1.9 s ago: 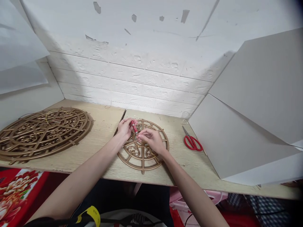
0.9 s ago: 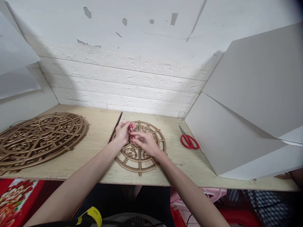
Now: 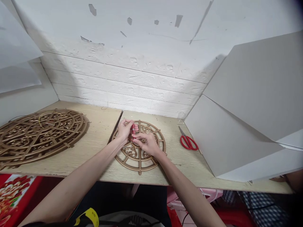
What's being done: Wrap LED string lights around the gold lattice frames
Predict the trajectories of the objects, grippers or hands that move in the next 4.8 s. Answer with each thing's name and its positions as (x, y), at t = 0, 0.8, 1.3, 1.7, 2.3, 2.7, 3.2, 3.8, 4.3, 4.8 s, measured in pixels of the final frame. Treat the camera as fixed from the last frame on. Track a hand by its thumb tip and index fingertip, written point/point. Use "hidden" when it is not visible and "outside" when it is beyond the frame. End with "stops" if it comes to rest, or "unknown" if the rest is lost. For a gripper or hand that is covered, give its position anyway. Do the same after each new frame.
small red battery: (133, 130) (130, 126) (131, 125) (130, 125) stops
thin gold LED string wire: (133, 137) (144, 132) (136, 136) (138, 137) (148, 127) (143, 135) (143, 143) stops
left hand: (135, 120)/(131, 121) (127, 117)/(125, 119) stops
right hand: (134, 140)/(131, 137) (146, 132)/(143, 132) (136, 142)/(133, 138) (138, 139)/(138, 140) (148, 129)/(147, 128) (146, 140)/(140, 138) (146, 144)/(141, 146) (146, 142)/(143, 144) (148, 142)/(144, 144) (150, 143)/(142, 144)

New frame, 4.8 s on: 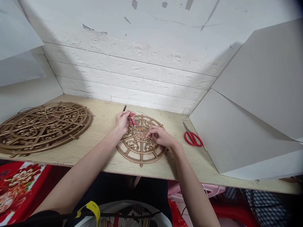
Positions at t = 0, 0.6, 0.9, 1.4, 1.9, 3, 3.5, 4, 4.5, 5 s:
small red battery: (132, 120) (133, 119) (132, 119) (132, 119) (133, 120) (138, 119) (140, 119) (140, 121) (139, 117) (136, 117)
thin gold LED string wire: (146, 136) (147, 137) (147, 134) (161, 119) (166, 115) (143, 126) (144, 125) (145, 125) (147, 115) (142, 113)
right hand: (154, 137)/(145, 139) (151, 139)/(147, 140) (147, 136)/(146, 136) (164, 119)/(163, 117) (168, 115)/(167, 114) (143, 128)/(142, 129) (145, 125)/(145, 128) (145, 127)/(143, 124) (162, 116)/(158, 116) (155, 127)/(154, 123)

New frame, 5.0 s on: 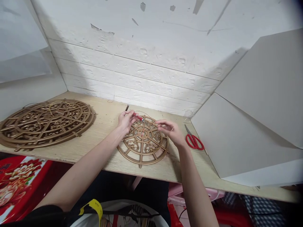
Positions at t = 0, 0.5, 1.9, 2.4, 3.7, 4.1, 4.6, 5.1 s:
small red battery: (138, 117) (139, 118) (139, 119) (139, 119) (144, 124) stops
thin gold LED string wire: (145, 114) (145, 135) (159, 120) (162, 120) (147, 130) (146, 129) (146, 128) (148, 128)
left hand: (134, 111)/(131, 112) (134, 111)/(131, 112) (135, 112)/(132, 112) (135, 112)/(132, 113) (142, 113)/(137, 115) (142, 114)/(138, 115) (143, 115)/(139, 116) (142, 113)/(137, 115)
right hand: (157, 128)/(156, 124) (149, 136)/(143, 137) (162, 122)/(159, 120) (166, 119)/(166, 119) (147, 131)/(147, 126) (147, 132)/(145, 128) (148, 132)/(145, 127) (149, 129)/(151, 125)

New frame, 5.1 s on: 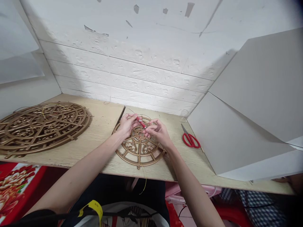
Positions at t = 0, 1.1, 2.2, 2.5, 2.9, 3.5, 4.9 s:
small red battery: (142, 123) (139, 122) (140, 124) (140, 125) (141, 125) (140, 125) (135, 119)
thin gold LED string wire: (145, 129) (145, 128) (143, 129) (142, 130) (143, 131) (141, 131) (145, 115)
right hand: (146, 130)/(148, 125) (147, 128)/(147, 126) (143, 131)/(141, 126) (144, 132)/(140, 126) (144, 133)/(141, 128) (142, 134)/(140, 129) (155, 121)/(153, 121)

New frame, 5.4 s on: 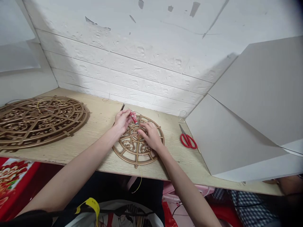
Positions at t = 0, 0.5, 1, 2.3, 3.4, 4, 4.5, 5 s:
small red battery: (134, 117) (134, 119) (134, 119) (138, 123) (134, 119) stops
thin gold LED string wire: (141, 116) (141, 128) (141, 127) (141, 128) (141, 127) (137, 145) (139, 137) (154, 121)
right hand: (137, 131)/(138, 125) (143, 127)/(143, 120) (146, 128)/(143, 125) (142, 129)/(141, 127) (142, 131)/(140, 126) (138, 147)/(135, 147) (139, 138)/(140, 138) (157, 120)/(156, 119)

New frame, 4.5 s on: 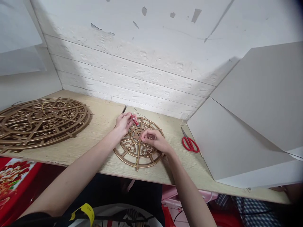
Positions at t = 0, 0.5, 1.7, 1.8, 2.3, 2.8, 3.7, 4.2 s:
small red battery: (135, 121) (136, 121) (136, 121) (136, 121) (137, 121) (138, 123) (139, 124) (140, 127)
thin gold LED string wire: (141, 139) (156, 124) (167, 119) (164, 120) (144, 129) stops
right hand: (141, 140)/(141, 140) (159, 123)/(158, 121) (170, 119)/(170, 117) (167, 120)/(167, 118) (144, 130)/(144, 130) (143, 131)/(146, 129) (141, 132)/(144, 132) (142, 132)/(142, 129)

